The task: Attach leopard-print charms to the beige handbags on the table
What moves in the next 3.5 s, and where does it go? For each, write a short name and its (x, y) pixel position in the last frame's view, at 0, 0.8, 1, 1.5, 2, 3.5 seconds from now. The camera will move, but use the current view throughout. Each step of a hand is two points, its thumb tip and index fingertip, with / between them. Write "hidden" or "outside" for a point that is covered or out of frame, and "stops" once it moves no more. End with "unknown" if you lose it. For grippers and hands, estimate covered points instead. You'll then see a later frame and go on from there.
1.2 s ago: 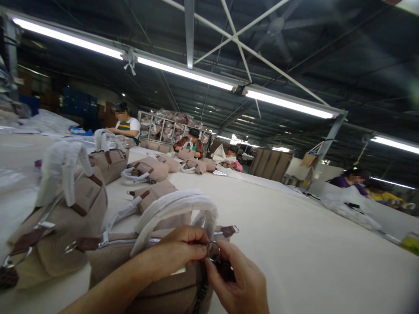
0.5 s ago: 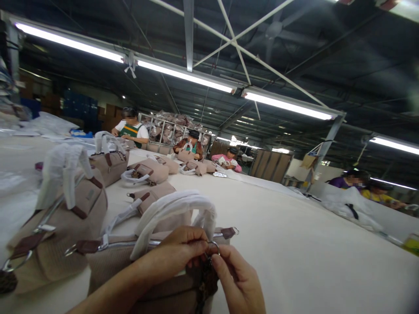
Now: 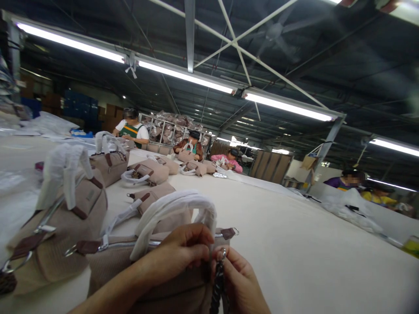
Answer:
leopard-print charm with metal ring: (218, 279) (205, 284) (206, 285) (213, 288) (211, 290) (206, 275)
left hand: (212, 254)/(216, 251) (209, 251)/(207, 254) (209, 251)/(207, 255) (206, 248)/(201, 251) (213, 237)/(206, 242) (212, 231)/(206, 239)
right hand: (218, 253)/(213, 263) (208, 267)/(212, 252) (209, 266)/(209, 254) (212, 260)/(210, 260) (208, 268)/(211, 273) (212, 247)/(209, 253)

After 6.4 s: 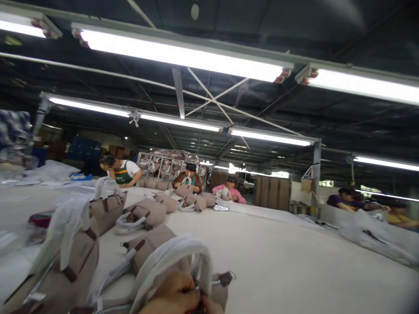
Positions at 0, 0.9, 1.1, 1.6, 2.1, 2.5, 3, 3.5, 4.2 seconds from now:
leopard-print charm with metal ring: hidden outside outside outside outside outside outside (204, 307) (199, 311)
right hand: (178, 245)/(176, 241) outside/(197, 308) (203, 312)/(197, 306) (202, 305)/(197, 298) (206, 304)/(201, 301) (209, 303)/(204, 291) (212, 294)/(208, 286) (212, 286)/(213, 286) (208, 279)/(214, 300)

